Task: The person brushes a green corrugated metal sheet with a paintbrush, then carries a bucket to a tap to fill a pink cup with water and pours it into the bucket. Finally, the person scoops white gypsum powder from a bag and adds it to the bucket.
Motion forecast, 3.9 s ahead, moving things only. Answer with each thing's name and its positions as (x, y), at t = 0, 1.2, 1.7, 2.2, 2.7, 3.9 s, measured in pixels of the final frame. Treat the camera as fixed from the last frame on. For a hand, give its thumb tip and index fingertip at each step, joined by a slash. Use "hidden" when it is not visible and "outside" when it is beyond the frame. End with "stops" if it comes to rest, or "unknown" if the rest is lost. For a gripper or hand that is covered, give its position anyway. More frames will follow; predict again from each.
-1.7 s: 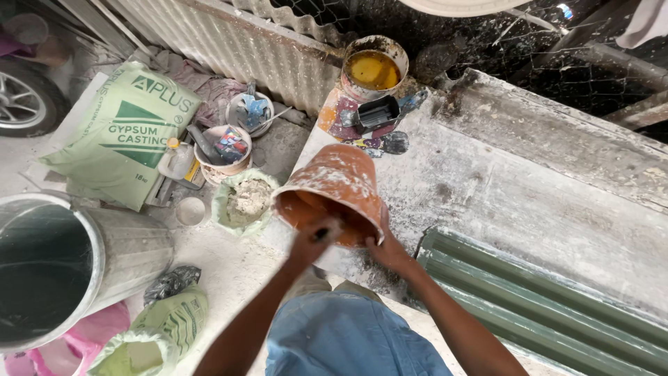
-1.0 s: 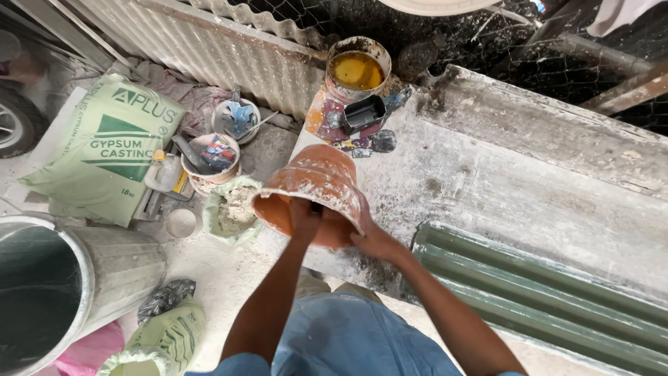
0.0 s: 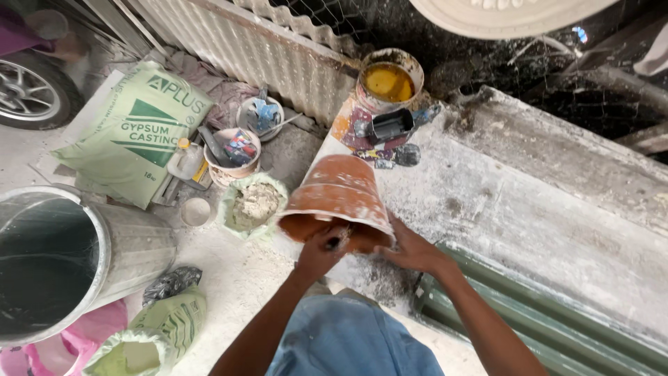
orange plastic bucket: (337, 203) (336, 207) (345, 206) (350, 209) (358, 222) (361, 235)
paintbrush with black-tipped wooden handle: (336, 238) (335, 247) (335, 218) (334, 243) (344, 195) (343, 230)
left hand: (347, 245)/(345, 231) (349, 248)/(347, 242) (356, 220)/(351, 214) (352, 240)/(348, 231) (339, 206)/(346, 182) (338, 239)/(357, 222)
right hand: (375, 246)/(384, 204) (366, 263)/(372, 234) (380, 251)/(392, 204) (382, 255)/(399, 228) (393, 203)/(393, 177) (368, 197)/(354, 187)

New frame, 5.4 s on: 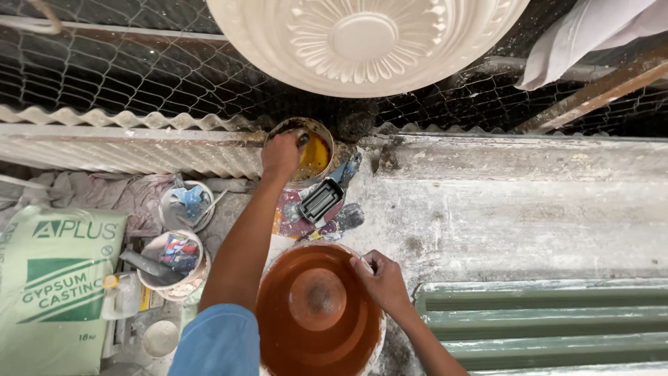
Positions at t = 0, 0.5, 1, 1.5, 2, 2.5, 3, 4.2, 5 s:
paintbrush with black-tipped wooden handle: (296, 141) (296, 147) (318, 151) (382, 199) (586, 344) outside outside outside outside
left hand: (303, 146)/(297, 142) (303, 151)/(298, 133) (325, 158)/(327, 149) (387, 184)/(394, 180) (580, 354)/(598, 349) outside outside outside outside
right hand: (355, 260)/(362, 269) (393, 267)/(381, 269) (437, 317)/(425, 309) (466, 351)/(452, 341) outside outside outside outside outside

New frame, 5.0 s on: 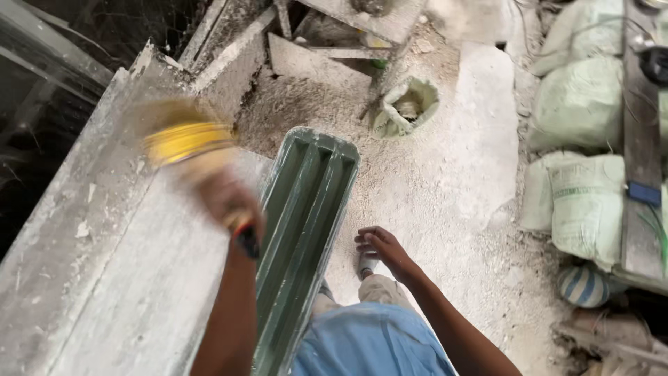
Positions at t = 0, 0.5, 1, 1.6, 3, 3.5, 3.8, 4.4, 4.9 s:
paintbrush with black-tipped wooden handle: (207, 172) (343, 148) (325, 202) (267, 367) outside outside outside outside outside
left hand: (262, 172)/(252, 160) (353, 145)/(350, 132) (334, 198)/(327, 190) (274, 375)/(268, 357) outside outside outside outside outside
right hand: (367, 234)/(359, 232) (399, 202)/(389, 204) (391, 225)/(382, 226) outside outside outside outside outside outside

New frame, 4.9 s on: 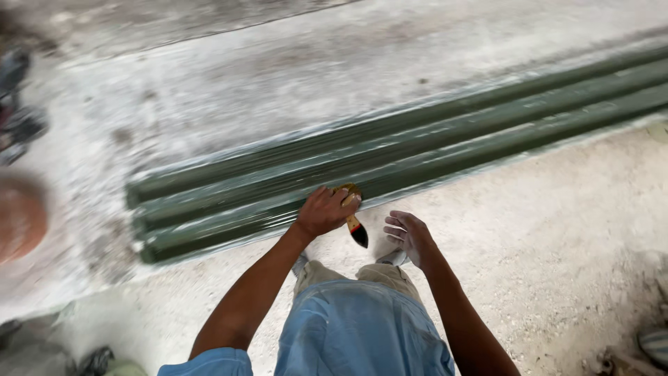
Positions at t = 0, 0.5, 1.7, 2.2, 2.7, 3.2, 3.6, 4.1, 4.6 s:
paintbrush with black-tipped wooden handle: (351, 209) (534, 153) outside outside outside outside outside (641, 74) (528, 108)
left hand: (351, 208)/(357, 200) (525, 157)/(543, 141) outside outside outside outside outside (650, 81)/(641, 72) (537, 112)/(535, 98)
right hand: (401, 216)/(393, 215) (547, 201)/(531, 197) outside outside outside outside outside outside/(667, 134) (577, 201)/(561, 196)

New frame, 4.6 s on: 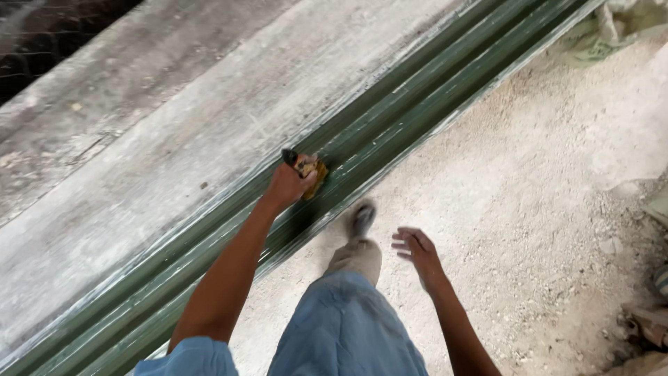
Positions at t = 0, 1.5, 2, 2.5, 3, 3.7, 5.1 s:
paintbrush with black-tipped wooden handle: (307, 170) outside outside (86, 373) (217, 266) (413, 109) outside
left hand: (316, 171)/(312, 156) outside outside (92, 371)/(84, 361) (219, 271)/(213, 255) (410, 114)/(414, 92) outside
right hand: (408, 235)/(399, 230) (155, 367)/(157, 363) (146, 359)/(153, 352) (179, 347)/(187, 339) (289, 297)/(292, 288) (493, 166)/(483, 164) outside/(610, 2)

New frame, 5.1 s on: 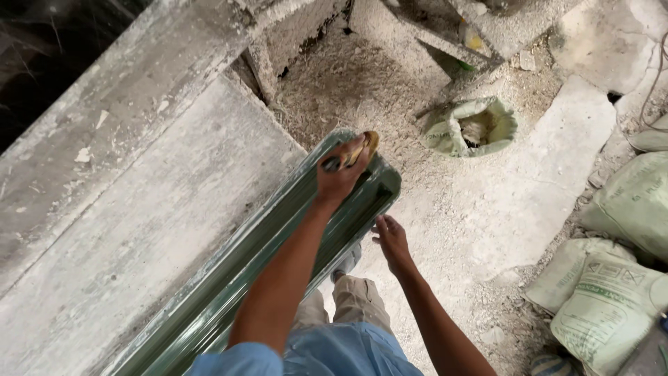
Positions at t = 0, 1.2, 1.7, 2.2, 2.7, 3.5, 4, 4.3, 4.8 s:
paintbrush with black-tipped wooden handle: (355, 154) (320, 154) (209, 279) outside outside outside outside outside outside
left hand: (366, 154)/(363, 140) (329, 160)/(326, 144) (212, 288)/(215, 266) outside outside outside outside outside outside
right hand: (379, 216)/(373, 216) (391, 232)/(397, 225) (301, 323)/(309, 308) outside outside outside outside outside outside

